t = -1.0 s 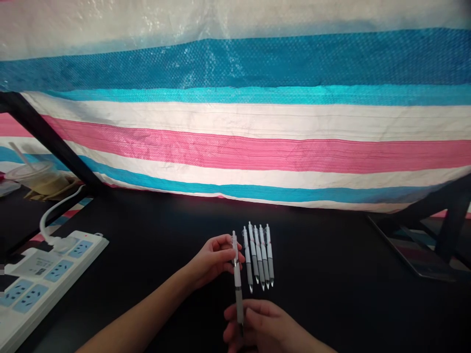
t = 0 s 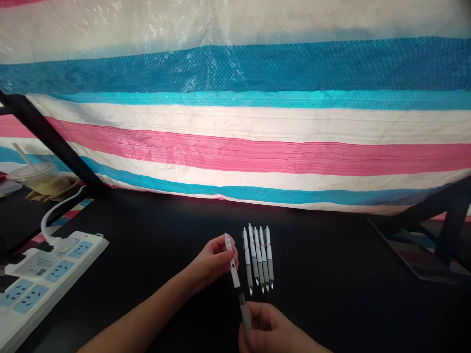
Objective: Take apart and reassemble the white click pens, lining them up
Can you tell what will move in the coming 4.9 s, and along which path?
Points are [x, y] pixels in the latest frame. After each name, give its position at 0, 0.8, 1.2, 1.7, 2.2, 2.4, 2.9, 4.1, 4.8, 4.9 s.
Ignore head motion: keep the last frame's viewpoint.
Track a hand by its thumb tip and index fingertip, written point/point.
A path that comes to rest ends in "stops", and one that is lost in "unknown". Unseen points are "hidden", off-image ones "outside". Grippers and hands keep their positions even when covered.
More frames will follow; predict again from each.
white click pen with gray grip: [237, 284] [232, 274] [238, 284] [241, 285] [242, 284] [243, 286] [242, 285] [237, 274] [234, 273] [233, 271]
left hand: [235, 252]/[232, 251] [220, 230]/[223, 234] [236, 252]/[233, 252] [240, 260]/[243, 257] [240, 258]/[244, 254] [241, 260]/[246, 257] [241, 260]/[246, 254] [237, 247]/[234, 230] [235, 245]/[233, 231] [233, 243]/[232, 228]
right hand: [247, 340]/[244, 336] outside/[250, 339] [244, 335]/[249, 331] [247, 305]/[242, 326] [249, 302]/[236, 318] [247, 320]/[241, 322] [249, 308]/[235, 318] [250, 334]/[240, 339] [256, 335]/[248, 346] [256, 333]/[249, 344]

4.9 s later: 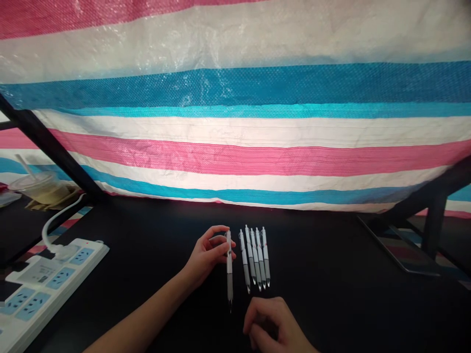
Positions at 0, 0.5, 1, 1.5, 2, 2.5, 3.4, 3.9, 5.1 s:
white click pen with gray grip: [230, 269] [229, 267] [228, 265] [232, 255] stops
white click pen with gray grip: [244, 261] [244, 261] [244, 261] [246, 259] [253, 267] [234, 271] [234, 289] stops
left hand: [230, 243]/[229, 230] [228, 241]/[227, 228] [226, 239]/[224, 226] [238, 238]/[237, 226] [230, 248]/[228, 240] [226, 246]/[229, 243] [229, 258]/[230, 258] stops
right hand: [253, 328]/[247, 338] [255, 328]/[247, 338] [262, 313]/[249, 317] [250, 293]/[240, 292] [263, 292]/[254, 288] [259, 327]/[249, 326] [243, 303]/[234, 327] [241, 314]/[238, 327] [244, 304]/[235, 322]

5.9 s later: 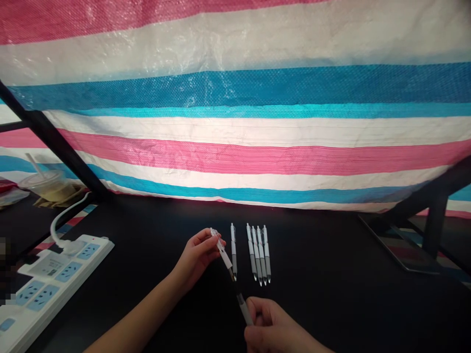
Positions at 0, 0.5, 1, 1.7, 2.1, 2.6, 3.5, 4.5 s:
white click pen with gray grip: [233, 277] [232, 275] [235, 283] [235, 288] [234, 289] [236, 287] [237, 283] [232, 280]
left hand: [219, 237]/[220, 237] [217, 235]/[216, 234] [227, 247]/[224, 248] [233, 264]/[229, 260] [232, 261]/[227, 257] [232, 261]/[227, 256] [230, 258]/[228, 255] [231, 250]/[229, 235]
right hand: [243, 336]/[253, 326] [243, 335]/[255, 323] [243, 333]/[254, 321] [242, 310]/[240, 329] [243, 302]/[238, 322] [239, 318]/[243, 321] [249, 295]/[245, 335] [252, 291]/[231, 294]

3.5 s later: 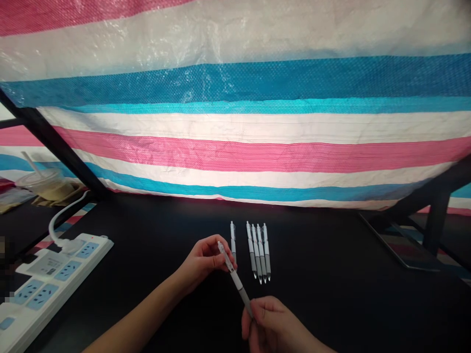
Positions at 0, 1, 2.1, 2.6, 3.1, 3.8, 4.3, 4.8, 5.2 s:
white click pen with gray grip: [237, 281] [232, 279] [230, 277] [228, 269] [224, 256] [230, 250] stops
white click pen with gray grip: [251, 249] [251, 249] [251, 249] [251, 249] [251, 249] [251, 249] [251, 249] [251, 250] [250, 262]
left hand: [230, 257]/[228, 254] [231, 249]/[228, 234] [231, 246]/[228, 235] [227, 242]/[223, 231] [222, 231]/[218, 220] [227, 253]/[227, 236] [211, 248]/[210, 240] stops
right hand: [249, 293]/[245, 334] [252, 290]/[230, 293] [252, 289]/[230, 297] [252, 289]/[230, 297] [248, 308]/[230, 310] [260, 297]/[241, 278] [251, 294]/[240, 284] [252, 284]/[242, 277] [252, 296]/[241, 295]

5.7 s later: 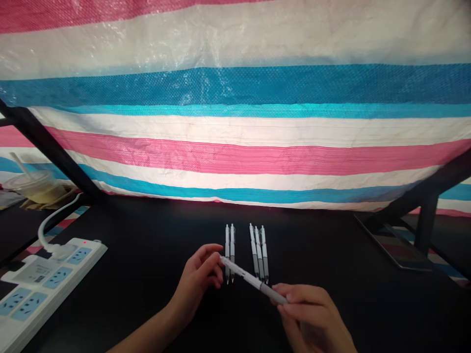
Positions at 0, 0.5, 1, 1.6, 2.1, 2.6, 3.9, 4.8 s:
white click pen with gray grip: [255, 281] [233, 283] [232, 288] [225, 292] [225, 292] [225, 290] [225, 288] [228, 292]
left hand: [218, 252]/[222, 251] [219, 254]/[217, 254] [220, 257]/[219, 259] [217, 255]/[215, 258] [215, 254]/[215, 258] [214, 254]/[215, 257] [206, 244]/[206, 248] [219, 261]/[219, 266]
right hand: [287, 306]/[286, 313] [249, 303]/[231, 296] [236, 312]/[235, 319] [238, 325]/[238, 324] [239, 308]/[238, 328] [239, 310]/[234, 325] [240, 344]/[249, 325] [243, 304]/[236, 327]

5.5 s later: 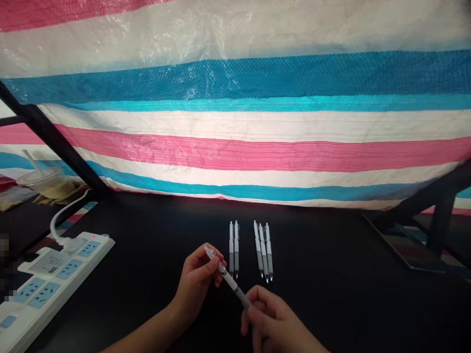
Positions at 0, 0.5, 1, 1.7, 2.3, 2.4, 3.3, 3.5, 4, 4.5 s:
white click pen with gray grip: [232, 282] [231, 282] [232, 284] [229, 285] [227, 290] [228, 290] [226, 283] [225, 281] [224, 258] [229, 253]
left hand: [222, 256]/[222, 259] [221, 256]/[220, 259] [222, 256]/[222, 261] [228, 253]/[223, 236] [230, 254]/[224, 245] [229, 254]/[223, 246] [226, 249]/[220, 240] [225, 248]/[218, 239] [229, 233]/[223, 224] [227, 246]/[225, 230]
right hand: [243, 303]/[246, 312] [249, 290]/[243, 316] [243, 305]/[250, 317] [249, 305]/[232, 303] [250, 317]/[228, 307] [251, 319]/[228, 307] [252, 325]/[229, 303] [252, 324]/[229, 304] [252, 336]/[231, 319] [254, 326]/[239, 299]

